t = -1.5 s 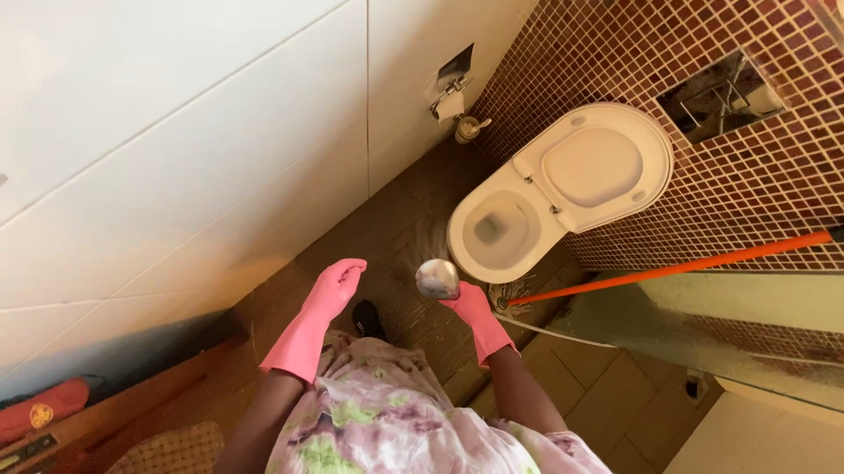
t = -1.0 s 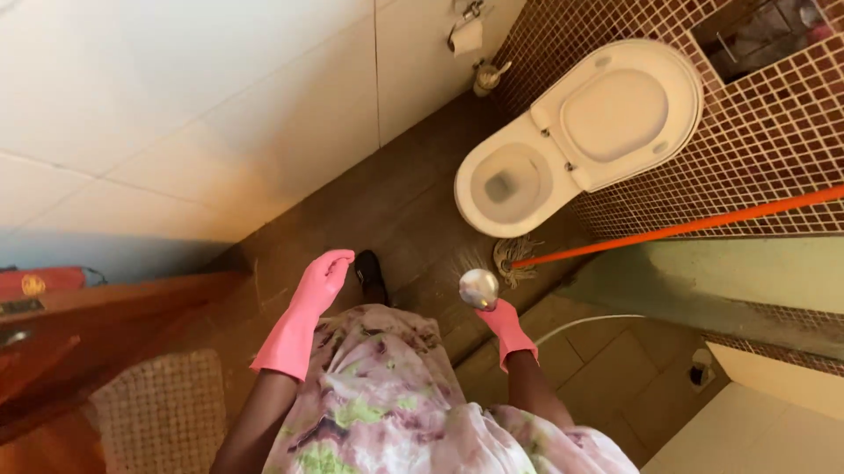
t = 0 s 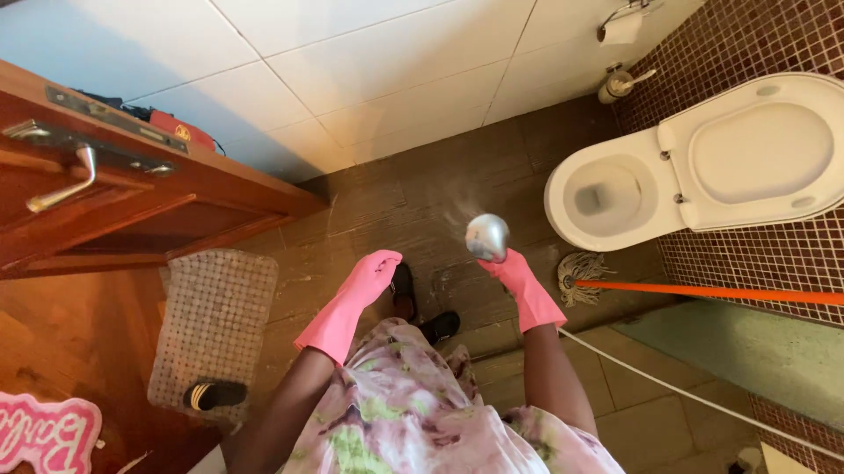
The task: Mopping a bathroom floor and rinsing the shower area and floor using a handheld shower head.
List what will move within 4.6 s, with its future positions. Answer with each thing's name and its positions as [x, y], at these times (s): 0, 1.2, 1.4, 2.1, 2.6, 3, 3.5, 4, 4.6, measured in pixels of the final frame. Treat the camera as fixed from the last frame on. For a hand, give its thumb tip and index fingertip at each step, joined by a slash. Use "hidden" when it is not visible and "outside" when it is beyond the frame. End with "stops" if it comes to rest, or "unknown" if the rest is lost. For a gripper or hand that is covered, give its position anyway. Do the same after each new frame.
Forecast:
chrome handheld shower head: [488, 238] [568, 353] [560, 376] [509, 359] [531, 382] [494, 385] [472, 359] [521, 387] outside
left hand: [395, 260]/[399, 256] [448, 274]/[453, 268] [476, 278]/[481, 274] [544, 256]/[546, 258] [586, 224]/[586, 228] [576, 221]/[577, 226] [585, 224]/[584, 229] [597, 237]/[598, 243] [700, 343]/[695, 345]
right hand: [481, 260]/[482, 253] [550, 364]/[559, 364] [547, 389]/[556, 387] [506, 379]/[511, 377] [535, 406]/[537, 406] [502, 410]/[500, 408] [485, 381]/[483, 378] [522, 411]/[525, 406] outside

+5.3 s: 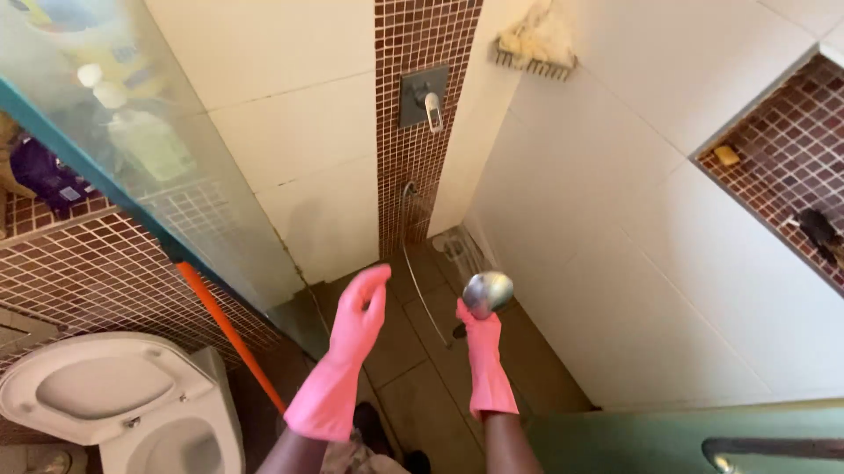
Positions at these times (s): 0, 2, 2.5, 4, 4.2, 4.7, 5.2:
string mop with orange handle: [231, 332] [231, 332] [231, 332] [230, 433] [225, 459] outside outside
chrome shower faucet lever: [434, 112] [434, 112] [476, 110] hidden hidden hidden hidden
left hand: [383, 286]/[386, 272] [381, 153]/[381, 143] [385, 242]/[385, 234] [201, 379]/[197, 393] [182, 450]/outside outside outside

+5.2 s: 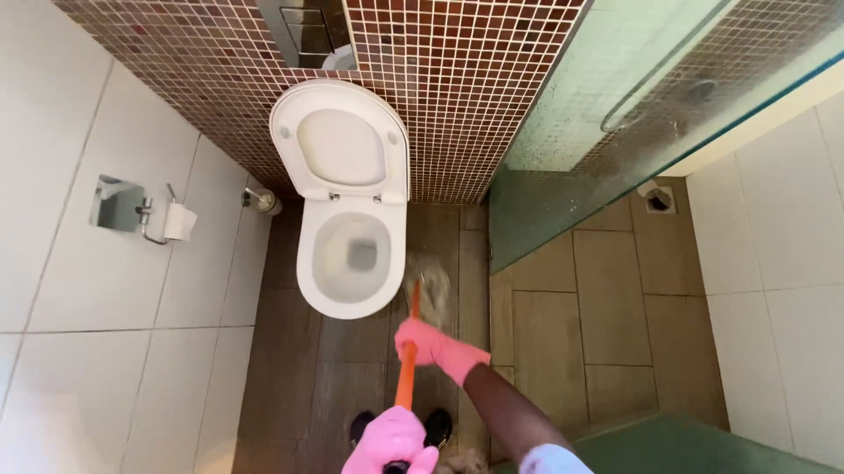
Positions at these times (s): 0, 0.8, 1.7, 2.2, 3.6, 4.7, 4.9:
string mop with orange handle: [409, 362] [430, 380] [452, 332] [428, 342] [167, 424] [366, 365] [407, 329]
left hand: [436, 432]/[416, 445] [421, 428]/[392, 444] [472, 403]/[448, 412] [421, 407]/[420, 431] outside [332, 449]/[343, 441] [370, 386]/[386, 407]
right hand: [400, 355]/[404, 352] [424, 356]/[433, 366] [439, 293]/[445, 296] [430, 312]/[434, 311] [254, 344]/[257, 346] [391, 340]/[391, 336] [423, 309]/[424, 302]

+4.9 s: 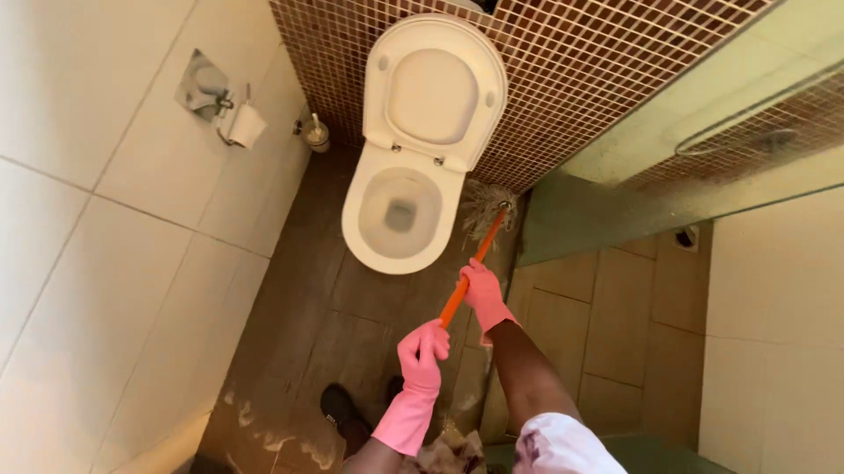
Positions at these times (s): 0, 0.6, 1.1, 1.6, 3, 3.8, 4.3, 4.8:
string mop with orange handle: [462, 290] [389, 349] [262, 272] [274, 207] outside outside outside outside
left hand: [424, 330]/[433, 353] [393, 384]/[371, 419] [236, 327]/[208, 344] [207, 231]/[201, 252] outside outside outside outside
right hand: [457, 284]/[460, 276] [382, 332]/[390, 336] [277, 263]/[283, 268] [307, 195]/[311, 197] outside outside outside outside

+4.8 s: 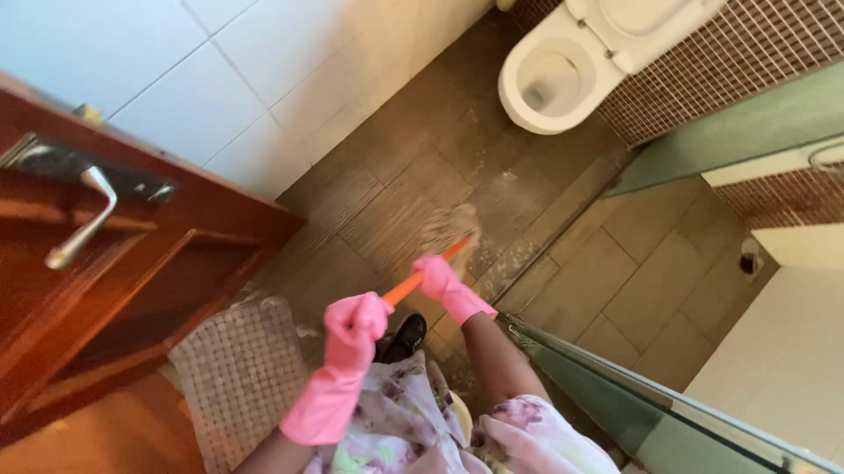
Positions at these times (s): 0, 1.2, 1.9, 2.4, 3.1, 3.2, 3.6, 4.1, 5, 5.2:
string mop with orange handle: [409, 284] [423, 345] [405, 343] [430, 364] [482, 387] [489, 389] [484, 366] [511, 373] [565, 418] [566, 403]
left hand: [370, 296]/[377, 327] [394, 315]/[374, 336] [418, 405]/[379, 409] [445, 385]/[420, 395] [496, 437]/[467, 433] [501, 432]/[475, 426] [509, 431]/[480, 425] [566, 430]/[535, 434] [579, 458]/[560, 445] [594, 460]/[578, 446]
right hand: [416, 281]/[413, 277] [422, 336]/[426, 336] [403, 313]/[399, 318] [413, 344]/[417, 344] [467, 355]/[467, 360] [480, 357]/[476, 364] [469, 330]/[464, 337] [473, 341]/[476, 342] [554, 390]/[553, 394] [542, 358]/[537, 366]

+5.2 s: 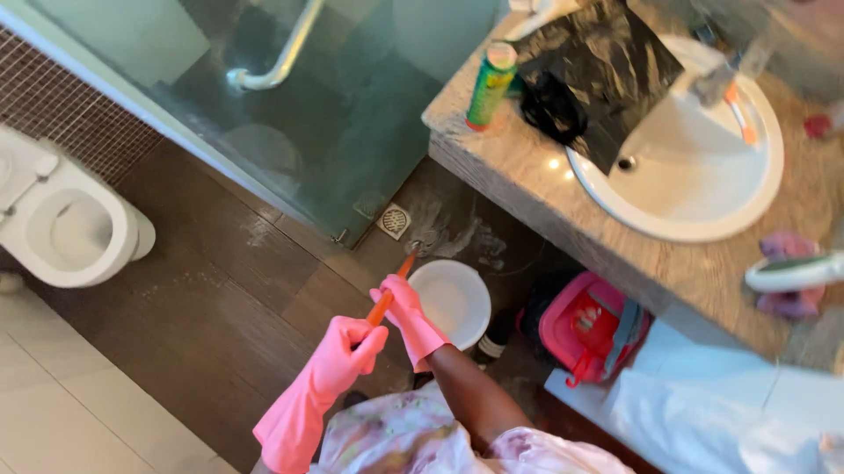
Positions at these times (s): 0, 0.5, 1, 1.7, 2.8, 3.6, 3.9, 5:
string mop with orange handle: [384, 303] [273, 347] [216, 375] [116, 447] [235, 433] [171, 381] [198, 376] [251, 348]
left hand: [385, 335]/[365, 363] [232, 363]/[219, 390] [136, 407]/[119, 433] outside outside [139, 451]/[120, 453] [177, 292]/[202, 291] [125, 257]/[148, 256]
right hand: [373, 294]/[384, 295] [276, 332]/[290, 337] [242, 352]/[254, 354] [140, 399]/[155, 410] [257, 393]/[262, 402] [179, 371]/[188, 370] [196, 390]/[198, 394] [259, 378]/[270, 381]

